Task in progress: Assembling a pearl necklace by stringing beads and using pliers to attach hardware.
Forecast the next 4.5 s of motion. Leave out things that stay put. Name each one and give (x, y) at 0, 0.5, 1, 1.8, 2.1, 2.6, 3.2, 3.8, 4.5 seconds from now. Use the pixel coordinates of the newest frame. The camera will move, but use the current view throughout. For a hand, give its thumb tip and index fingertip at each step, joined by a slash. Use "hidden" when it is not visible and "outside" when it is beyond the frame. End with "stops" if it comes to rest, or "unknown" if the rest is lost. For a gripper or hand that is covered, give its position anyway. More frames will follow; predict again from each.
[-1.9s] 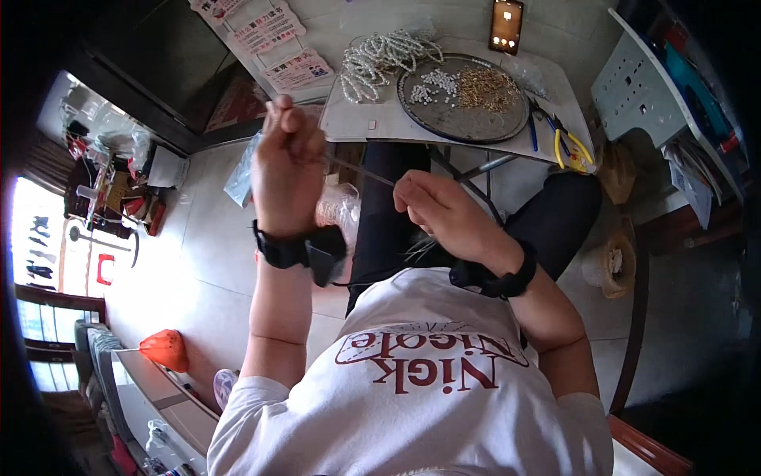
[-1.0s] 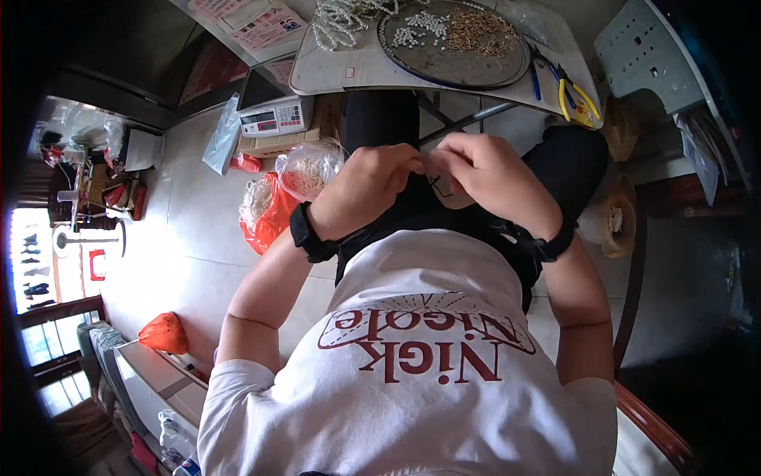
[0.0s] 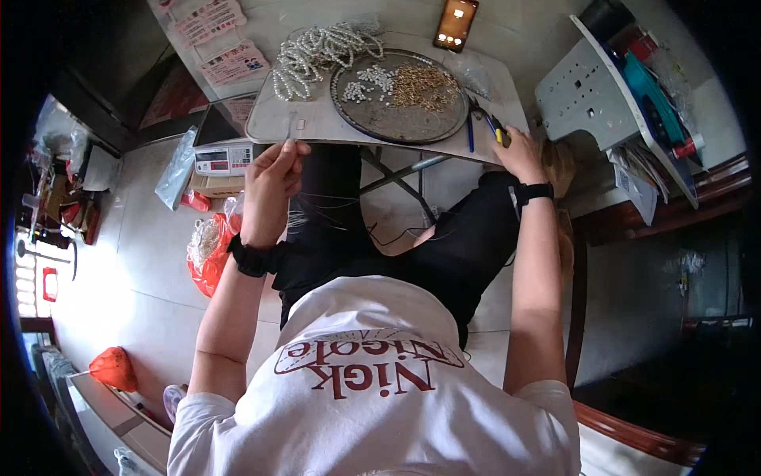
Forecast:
bundle of clear beading threads: (289, 184) (316, 147) (310, 145) (291, 184) (335, 195) (291, 195) (305, 217) (335, 163) (326, 209)
yellow-handled cutting pliers: (497, 127) (366, 189) (425, 154) (499, 140) (499, 140) (499, 140) (499, 140) (499, 140) (491, 130)
left hand: (289, 141)/(306, 152) (320, 156)/(329, 162) (310, 155)/(322, 164) (184, 142)/(184, 134) (158, 188)/(159, 184) (245, 140)/(259, 137) (210, 177)/(188, 164) (338, 174)/(351, 193) (323, 154)/(330, 159)
right hand: (495, 140)/(512, 129) (391, 176)/(334, 190) (429, 145)/(412, 157) (353, 205)/(359, 202) (364, 214)/(367, 214) (298, 211)/(304, 216) (332, 220)/(336, 239) (409, 189)/(410, 190) (470, 130)/(495, 117)

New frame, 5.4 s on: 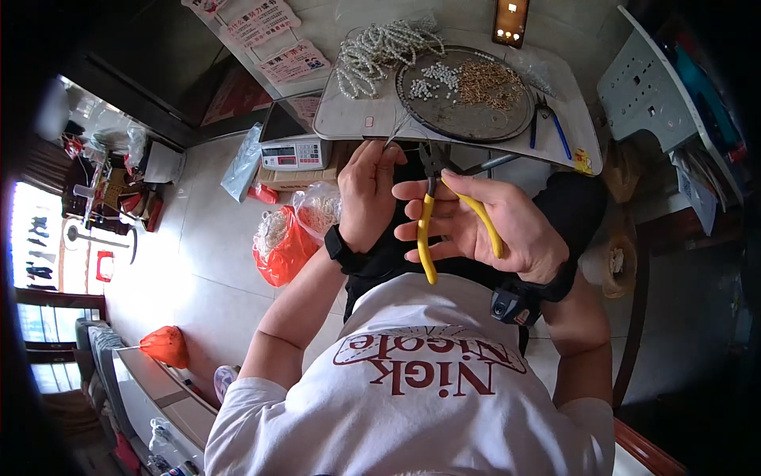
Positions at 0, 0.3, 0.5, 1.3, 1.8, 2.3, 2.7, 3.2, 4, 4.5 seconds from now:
bundle of clear beading threads: (391, 138) (397, 141) (400, 146) (379, 191) (289, 196) (439, 199) (394, 174) (384, 200) (436, 192) (383, 218)
yellow-handled cutting pliers: (446, 200) (456, 191) (456, 201) (559, 135) stops
left hand: (390, 152)/(395, 156) (390, 157)/(398, 157) (391, 159)/(397, 162) (345, 132)/(353, 134) (244, 151)/(243, 151) (426, 110)/(446, 122) (304, 99)/(311, 102) (303, 172)/(251, 161) (430, 158)/(456, 157) (371, 159)/(380, 162)
right hand: (450, 167)/(402, 193) (455, 153)/(419, 182) (454, 157)/(426, 192) (441, 224)/(437, 205) (654, 239)/(652, 236) (532, 203)/(530, 164) (472, 202)/(467, 225) (408, 206)/(412, 216) (449, 149)/(443, 147) (547, 149)/(565, 123)

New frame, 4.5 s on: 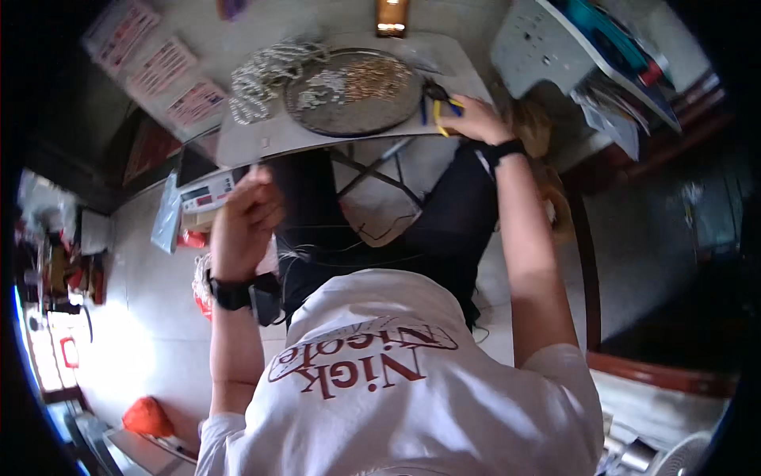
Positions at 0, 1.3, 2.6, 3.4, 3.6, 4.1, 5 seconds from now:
bundle of clear beading threads: (283, 232) (285, 166) (293, 181) (282, 232) (272, 223) (281, 235) (310, 205)
yellow-handled cutting pliers: (447, 107) (353, 184) (423, 90) stops
left hand: (259, 181)/(266, 181) (279, 186)/(289, 181) (270, 133)/(274, 134) (161, 204)/(156, 200) (151, 217)/(148, 210) (289, 243)/(278, 195) (288, 174)/(306, 176)
right hand: (438, 123)/(452, 94) (356, 158)/(348, 184) (494, 166)/(503, 167) (361, 244)/(359, 245) (370, 224)/(369, 245) (295, 229)/(301, 229) (315, 185)/(313, 198)

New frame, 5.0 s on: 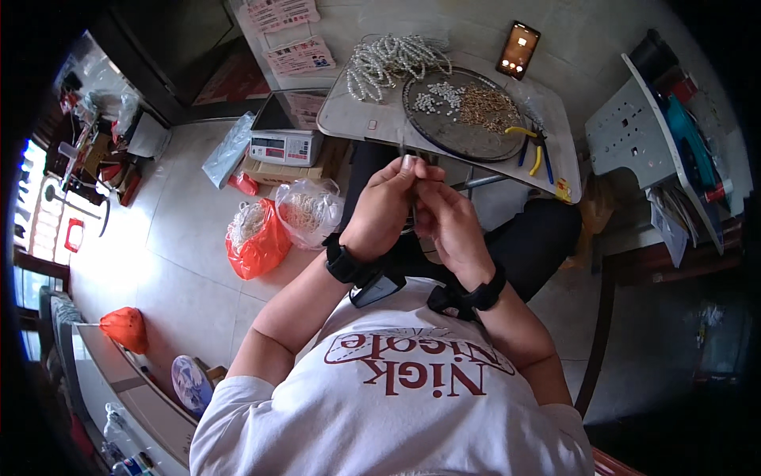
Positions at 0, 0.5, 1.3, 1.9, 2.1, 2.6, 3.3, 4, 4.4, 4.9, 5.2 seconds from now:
bundle of clear beading threads: (411, 200) (346, 137) (363, 134) (366, 141) (369, 146) (384, 153) (386, 162) (379, 159) (357, 179) (362, 202) (435, 192)
yellow-handled cutting pliers: (531, 139) (528, 138) (433, 200) (428, 195) (430, 190) (443, 195) (448, 206) (533, 149) stops
left hand: (404, 164)/(421, 173) (343, 153)/(348, 167) (359, 155)/(360, 159) (360, 167)/(361, 168) (360, 169)/(362, 170) (370, 176)/(374, 175) (373, 183)/(376, 181) (381, 119)/(392, 125) (238, 120)/(242, 123) (364, 206)/(375, 170) (411, 191)/(415, 190)
right hand: (422, 185)/(414, 196) (527, 148)/(546, 146) (445, 185)/(395, 198) (435, 176)/(369, 188) (430, 171)/(380, 181) (440, 172)/(413, 186) (440, 182)/(406, 194) (387, 195)/(384, 208) (450, 200)/(447, 226) (388, 207)/(390, 210) (465, 184)/(469, 183)

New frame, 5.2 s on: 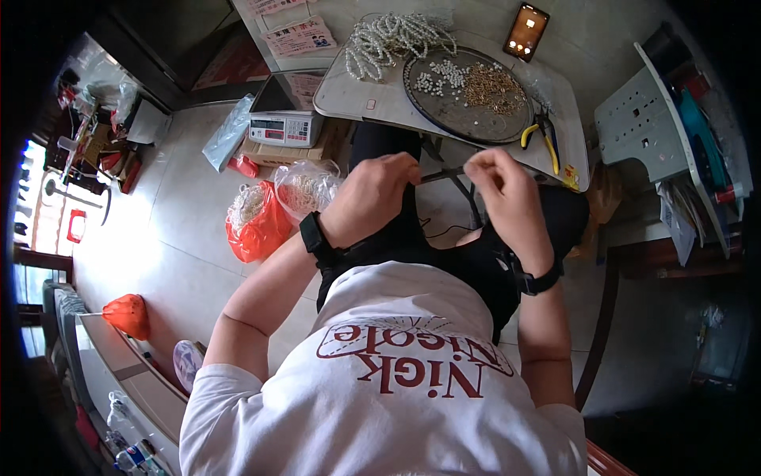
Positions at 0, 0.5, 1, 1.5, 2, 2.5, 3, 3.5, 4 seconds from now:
bundle of clear beading threads: (438, 175) (416, 186) (368, 120) (387, 110) (395, 123) (362, 167) (349, 172) (383, 197) (396, 148)
yellow-handled cutting pliers: (541, 133) (541, 133) (546, 130) (518, 137) (449, 179) (549, 130) (553, 148) stops
left hand: (412, 174)/(416, 172) (414, 152)/(441, 152) (363, 128)/(367, 155) (379, 124)/(379, 134) (380, 141)/(383, 143) (349, 105)/(359, 119) (261, 100)/(269, 102) (322, 156)/(290, 132) (393, 160)/(399, 172)
right hand: (470, 168)/(474, 167) (433, 158)/(426, 154) (517, 135)/(551, 131) (515, 126)/(498, 127) (441, 146)/(414, 162) (547, 132)/(562, 132) (401, 201)/(400, 210) (405, 206)/(405, 226) (461, 185)/(461, 186)

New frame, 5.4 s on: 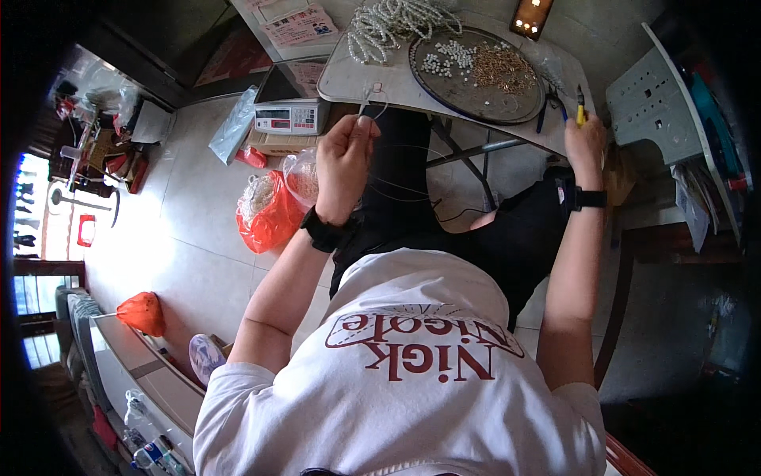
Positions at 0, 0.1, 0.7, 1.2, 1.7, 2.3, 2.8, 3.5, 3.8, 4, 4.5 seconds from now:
bundle of clear beading threads: (363, 112) (370, 113) (394, 122) (352, 171) (283, 175) (307, 169) (361, 166) (363, 152) (391, 186) (434, 158) (414, 161)
yellow-handled cutting pliers: (581, 114) (553, 114) (454, 166) (558, 111) (570, 134) stops
left hand: (364, 117)/(375, 135) (371, 123)/(378, 137) (377, 138)/(383, 135) (329, 116)/(333, 116) (239, 116)/(243, 115) (268, 113)/(271, 113) (330, 67)/(346, 75) (255, 93)/(262, 95) (340, 148)/(310, 103) (439, 197)/(448, 169) (417, 127)/(443, 140)
right hand: (569, 119)/(585, 113) (552, 115)/(537, 105) (456, 147)/(433, 163) (554, 107)/(571, 102) (517, 187)/(511, 178) (599, 375)/(607, 376) (391, 175)/(402, 129) (460, 181)/(458, 209) (428, 188)/(433, 201) (442, 185)/(442, 180) (464, 139)/(461, 137)

